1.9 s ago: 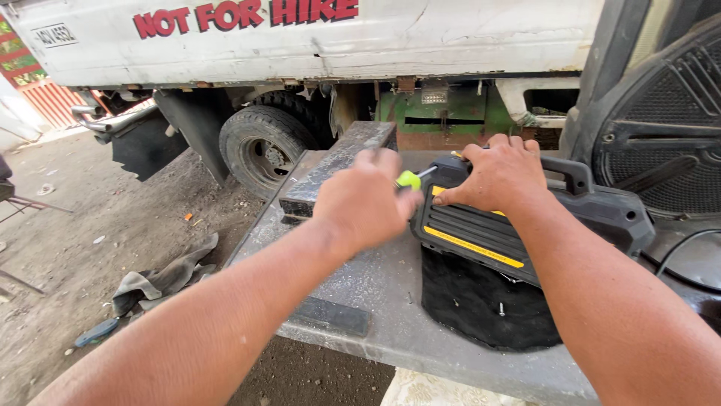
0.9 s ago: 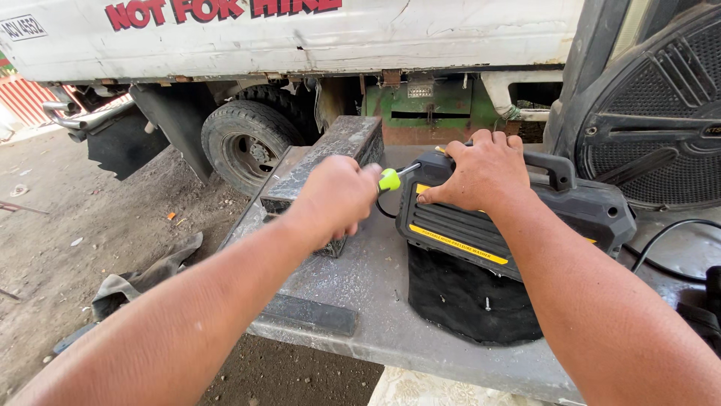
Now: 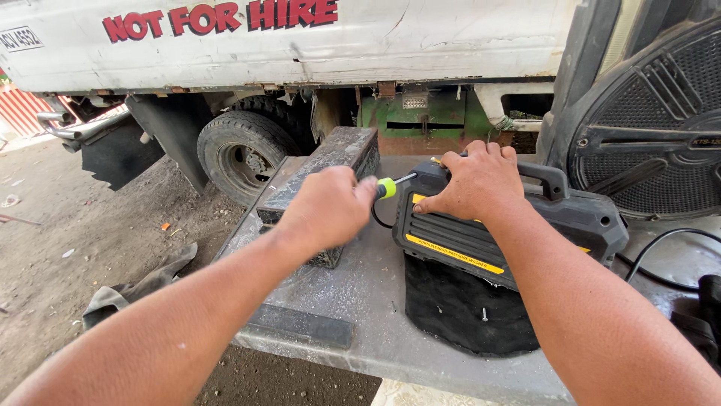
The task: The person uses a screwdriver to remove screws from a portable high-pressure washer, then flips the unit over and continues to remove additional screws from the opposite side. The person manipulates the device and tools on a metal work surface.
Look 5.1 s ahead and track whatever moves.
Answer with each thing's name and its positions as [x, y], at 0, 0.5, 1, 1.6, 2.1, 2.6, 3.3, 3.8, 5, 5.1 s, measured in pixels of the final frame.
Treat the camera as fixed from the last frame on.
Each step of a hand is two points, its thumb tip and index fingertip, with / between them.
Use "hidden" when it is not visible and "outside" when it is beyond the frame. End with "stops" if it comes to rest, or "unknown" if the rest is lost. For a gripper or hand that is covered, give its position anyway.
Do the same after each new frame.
green and black screwdriver: [385, 188] [385, 188] [386, 193] [406, 191] [410, 198] [458, 205] hidden hidden [487, 205] [489, 206]
pressure washer front cover with yellow stripes: [493, 238] [496, 238] [499, 239] [490, 237] [498, 241] [491, 238] [526, 256] [531, 251] [501, 234] [502, 235]
left hand: [375, 188]/[352, 197] [375, 184]/[359, 185] [374, 190]/[354, 216] [397, 217]/[379, 200] [401, 223]/[388, 201] [435, 238]/[432, 215] [491, 239]/[486, 224] [508, 240]/[520, 207] [476, 197]/[461, 191] [482, 217]/[475, 191]
right hand: [417, 216]/[445, 166] [418, 215]/[445, 167] [418, 218]/[446, 167] [466, 230]/[486, 146] [490, 241]/[501, 150] [498, 234]/[521, 152] [514, 218]/[517, 150] [510, 212]/[522, 148] [498, 228]/[526, 147] [497, 225]/[523, 147]

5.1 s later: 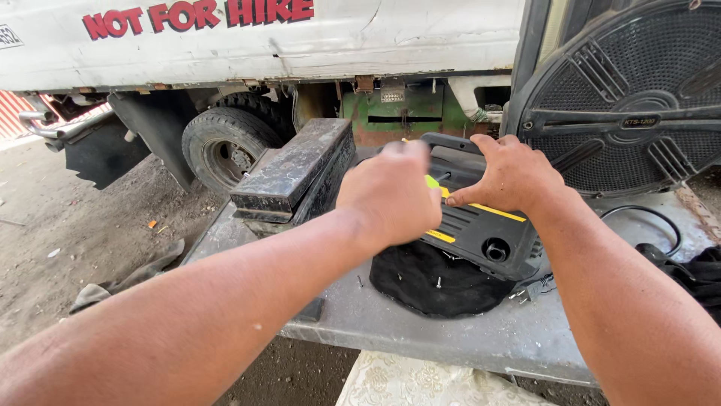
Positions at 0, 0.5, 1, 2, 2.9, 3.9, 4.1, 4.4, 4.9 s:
green and black screwdriver: [431, 183] [433, 180] [432, 175] [427, 166] [354, 119] [353, 189] [345, 191] [359, 196] [373, 205]
black and yellow pressure washer: [464, 206] [463, 205] [467, 205] [469, 203] [458, 202] [463, 207] [458, 204] [453, 205] [449, 205]
pressure washer front cover with yellow stripes: [457, 217] [456, 214] [459, 214] [462, 213] [449, 209] [455, 216] [450, 213] [441, 213] [435, 213]
left hand: [425, 193]/[419, 170] [434, 170]/[407, 168] [429, 161]/[401, 168] [440, 174]/[409, 169] [343, 124]/[331, 108] [363, 211]/[349, 206] [361, 212]/[347, 207] [371, 218]/[358, 212] [382, 221]/[367, 214]
right hand: [452, 206]/[477, 133] [450, 204]/[478, 133] [452, 203]/[483, 132] [453, 202]/[486, 134] [455, 200]/[482, 134] [469, 202]/[499, 138] [463, 201]/[500, 138] [449, 204]/[499, 137] [438, 204]/[481, 142]

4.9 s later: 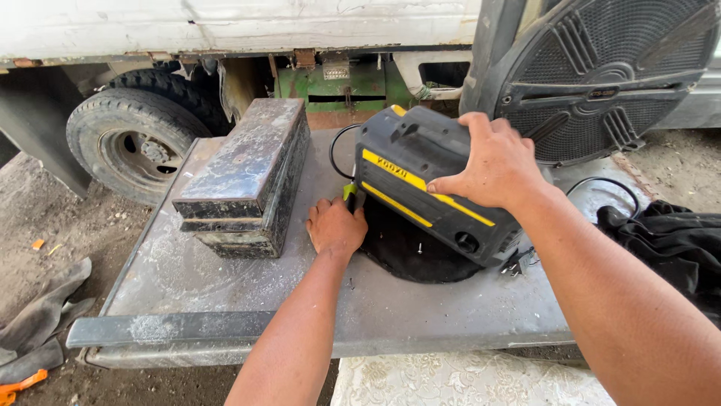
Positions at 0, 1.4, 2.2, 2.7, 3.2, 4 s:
black and yellow pressure washer: [442, 188] [446, 189] [438, 195] [467, 183] [472, 185] [474, 189]
pressure washer front cover with yellow stripes: [428, 198] [428, 204] [424, 211] [439, 203] [442, 207] [436, 216]
left hand: [360, 211]/[340, 206] [445, 130]/[451, 138] [431, 143]/[433, 149] [431, 151]/[435, 155] [438, 148]/[436, 155] [424, 174]/[420, 168]
right hand: [433, 189]/[469, 121] [454, 137]/[456, 156] [441, 147]/[452, 158] [485, 125]/[490, 148] [487, 143]/[493, 143] [512, 131]/[517, 145]

